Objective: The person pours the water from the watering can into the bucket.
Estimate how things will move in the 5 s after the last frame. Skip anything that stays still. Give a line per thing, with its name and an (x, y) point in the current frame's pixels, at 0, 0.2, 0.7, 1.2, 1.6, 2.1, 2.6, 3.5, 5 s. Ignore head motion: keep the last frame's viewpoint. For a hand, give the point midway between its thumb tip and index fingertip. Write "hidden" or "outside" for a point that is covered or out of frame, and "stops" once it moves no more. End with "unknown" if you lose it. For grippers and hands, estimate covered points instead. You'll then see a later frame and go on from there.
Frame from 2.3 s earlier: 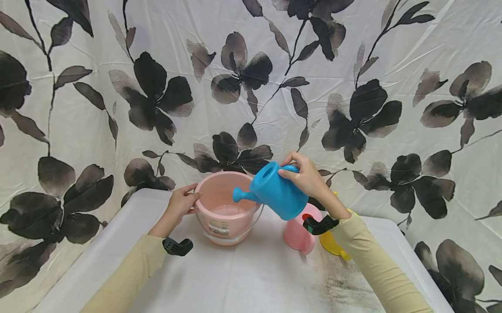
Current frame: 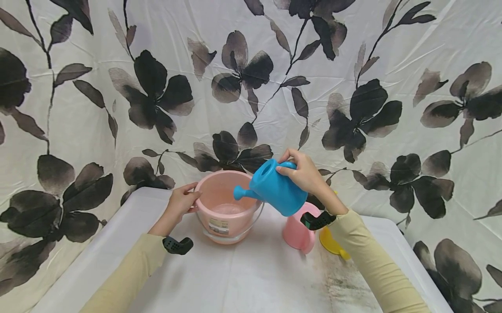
blue watering can: (278, 188) (278, 188) (277, 187) (276, 187) (277, 186) (276, 183) (274, 185) (271, 186) (266, 183)
right hand: (271, 165) (271, 166) (270, 165) (268, 165) (269, 165) (267, 162) (266, 163) (262, 164) (254, 163)

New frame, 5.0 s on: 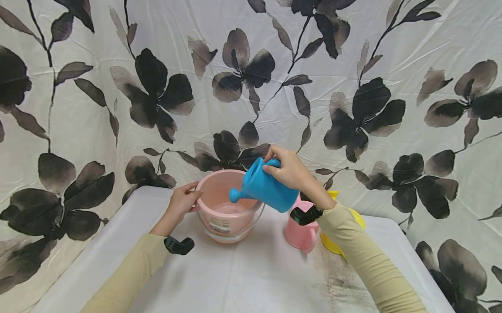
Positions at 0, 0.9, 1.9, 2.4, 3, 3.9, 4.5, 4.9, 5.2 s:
blue watering can: (271, 185) (270, 185) (267, 180) (266, 180) (265, 182) (262, 179) (271, 182) (278, 185) (283, 188)
right hand: (258, 165) (257, 165) (257, 159) (250, 161) (246, 165) (248, 162) (264, 161) (279, 165) (290, 170)

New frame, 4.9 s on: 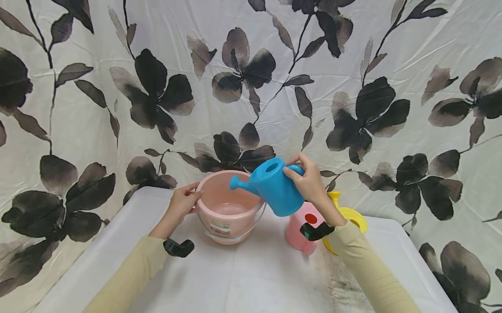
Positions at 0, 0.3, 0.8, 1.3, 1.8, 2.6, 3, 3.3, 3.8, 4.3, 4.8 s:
blue watering can: (278, 187) (283, 190) (289, 199) (289, 207) (302, 211) (364, 231) (392, 241) (402, 246) (401, 244) (391, 235) (386, 237)
right hand: (279, 166) (290, 171) (302, 186) (303, 195) (318, 204) (386, 230) (417, 244) (426, 252) (420, 249) (405, 237) (398, 236)

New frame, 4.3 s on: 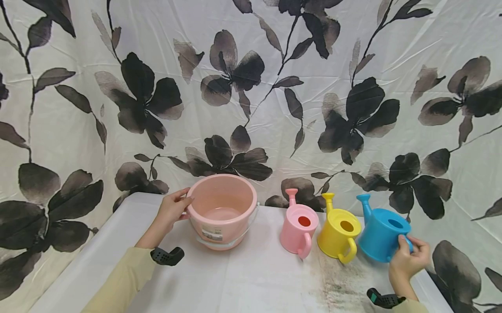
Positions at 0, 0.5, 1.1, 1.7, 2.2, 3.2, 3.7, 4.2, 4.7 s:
right hand: (398, 236) (391, 235) (389, 240) (381, 243) (384, 244) (363, 235) (343, 236) (343, 237) (349, 238)

